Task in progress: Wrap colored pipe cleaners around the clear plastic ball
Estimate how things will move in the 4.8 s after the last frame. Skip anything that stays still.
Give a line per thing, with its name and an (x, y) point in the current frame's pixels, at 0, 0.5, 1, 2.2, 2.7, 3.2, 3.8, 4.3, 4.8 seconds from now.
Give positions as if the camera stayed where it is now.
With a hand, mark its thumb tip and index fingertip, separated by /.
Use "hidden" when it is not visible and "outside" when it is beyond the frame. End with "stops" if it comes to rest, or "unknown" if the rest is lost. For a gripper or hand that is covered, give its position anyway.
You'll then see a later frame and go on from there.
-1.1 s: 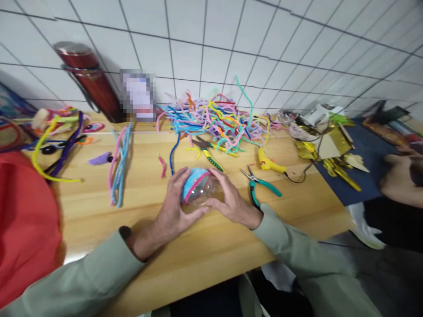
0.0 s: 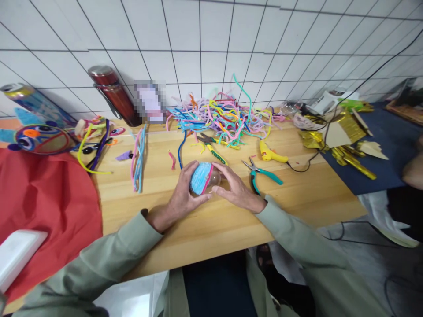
clear plastic ball half wrapped in blue and pink pipe cleaners: (206, 179) (204, 177) (207, 172) (204, 167) (210, 169) (204, 171) (206, 170) stops
left hand: (213, 196)/(199, 163) (200, 184)/(196, 164) (196, 176)/(197, 160) (202, 179)/(192, 155) (207, 185)/(193, 158) (209, 186)/(195, 161) (210, 187)/(198, 159) (213, 191)/(201, 159) (213, 191)/(198, 157)
right hand: (211, 189)/(209, 163) (215, 183)/(211, 160) (213, 177)/(211, 159) (210, 177)/(212, 158) (213, 176)/(214, 151) (210, 181)/(212, 155) (213, 175)/(214, 152) (209, 174)/(212, 149) (210, 178)/(212, 152)

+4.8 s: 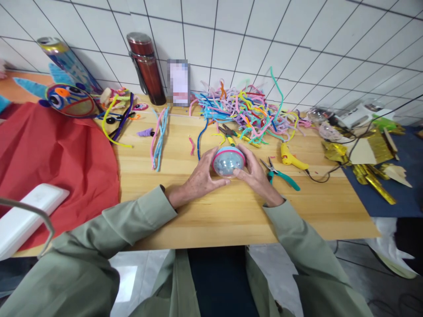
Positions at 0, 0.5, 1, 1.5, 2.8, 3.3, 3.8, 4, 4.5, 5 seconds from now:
left hand: (231, 184)/(221, 147) (229, 179)/(220, 146) (216, 160)/(220, 144) (216, 162)/(220, 146) (217, 159)/(219, 152) (217, 162)/(220, 148) (224, 169)/(218, 147) (222, 162)/(220, 151) (224, 168)/(224, 150) (223, 168)/(222, 149)
right hand: (232, 170)/(236, 144) (232, 169)/(235, 147) (236, 159)/(233, 144) (237, 164)/(237, 144) (238, 157)/(236, 145) (241, 158)/(236, 144) (239, 159)/(235, 147) (236, 162)/(232, 152) (241, 156)/(236, 148) (239, 159)/(234, 148)

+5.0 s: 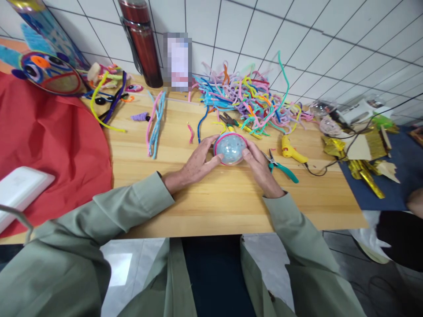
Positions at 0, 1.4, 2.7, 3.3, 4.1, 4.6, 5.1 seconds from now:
teal-handled pliers: (276, 166) (276, 166) (276, 166) (276, 166) (276, 166) (277, 169) (288, 173)
left hand: (224, 157)/(223, 137) (222, 156)/(224, 136) (202, 152)/(207, 155) (225, 186)/(234, 192) (236, 198)/(229, 203) (234, 201)/(230, 207) (233, 200)/(231, 207)
right hand: (241, 148)/(236, 137) (243, 148)/(238, 138) (310, 146)/(313, 145) (334, 128)/(326, 132) (245, 184)/(249, 187) (280, 168)/(279, 166) (293, 170)/(289, 168)

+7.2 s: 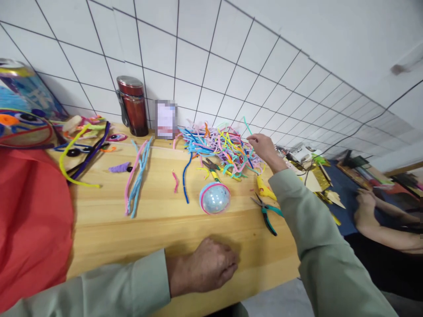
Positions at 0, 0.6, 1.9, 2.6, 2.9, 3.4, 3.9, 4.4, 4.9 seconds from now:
red pipe cleaner: hidden hidden (267, 148) (241, 227) (237, 240) (232, 238) (228, 234) (225, 230) (225, 228)
left hand: (232, 267)/(227, 272) (232, 268)/(227, 271) (234, 262)/(228, 265) (234, 238)/(232, 229) (231, 247)/(229, 242) (225, 244)/(222, 244) (222, 239)/(223, 236) (217, 235)/(216, 233) (219, 233)/(218, 234)
right hand: (250, 140)/(246, 140) (237, 126)/(236, 129) (278, 157)/(272, 155) (256, 228)/(246, 227) (243, 242)/(234, 240) (240, 238)/(232, 239) (232, 234)/(228, 235) (230, 230)/(226, 232) (233, 228)/(231, 232)

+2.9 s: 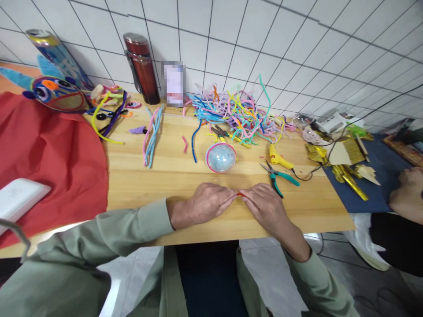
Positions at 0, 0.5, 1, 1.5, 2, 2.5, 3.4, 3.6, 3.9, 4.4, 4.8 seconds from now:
red pipe cleaner: (239, 194) (235, 193) (231, 190) (228, 186) (228, 183) (231, 171) (231, 161) (232, 160) (233, 160) (234, 160) (236, 158)
left hand: (233, 197)/(232, 196) (228, 196)/(226, 198) (225, 192)/(227, 191) (220, 188)/(221, 188) (221, 184)/(221, 187) (211, 161)/(216, 148) (219, 158)/(226, 141) (219, 159)/(226, 141) stops
right hand: (245, 195)/(237, 195) (242, 192)/(235, 193) (235, 189)/(231, 190) (233, 185)/(229, 187) (236, 184)/(234, 187) (237, 172)/(234, 174) (237, 161)/(232, 161) (237, 161)/(233, 161) (238, 160)/(233, 160) (238, 160)/(233, 161) (242, 157)/(240, 157)

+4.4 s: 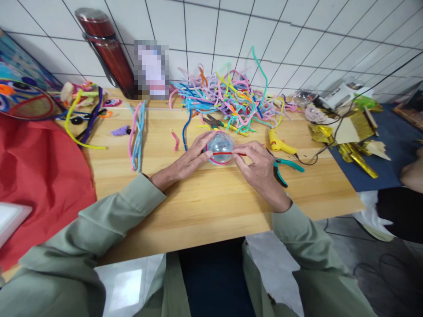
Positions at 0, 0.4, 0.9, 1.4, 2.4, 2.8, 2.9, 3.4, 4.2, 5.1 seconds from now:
red pipe cleaner: (230, 153) (232, 150) (232, 149) (233, 149) (235, 148) (234, 151) (234, 152) (232, 158) (222, 163) (222, 168)
left hand: (212, 155)/(219, 132) (213, 157)/(219, 132) (213, 159)/(220, 132) (214, 158)/(219, 133) (219, 171)/(219, 131) (219, 168)/(219, 133) (220, 167)/(219, 133) (220, 164)/(219, 133) (216, 158)/(219, 133) (216, 159)/(221, 134)
right hand: (234, 152)/(229, 154) (239, 149)/(237, 148) (238, 148)/(236, 150) (239, 149)/(236, 149) (243, 148)/(241, 147) (244, 152)/(241, 151) (244, 155)/(240, 153) (240, 161)/(233, 160) (231, 171)/(222, 167) (233, 174)/(226, 170)

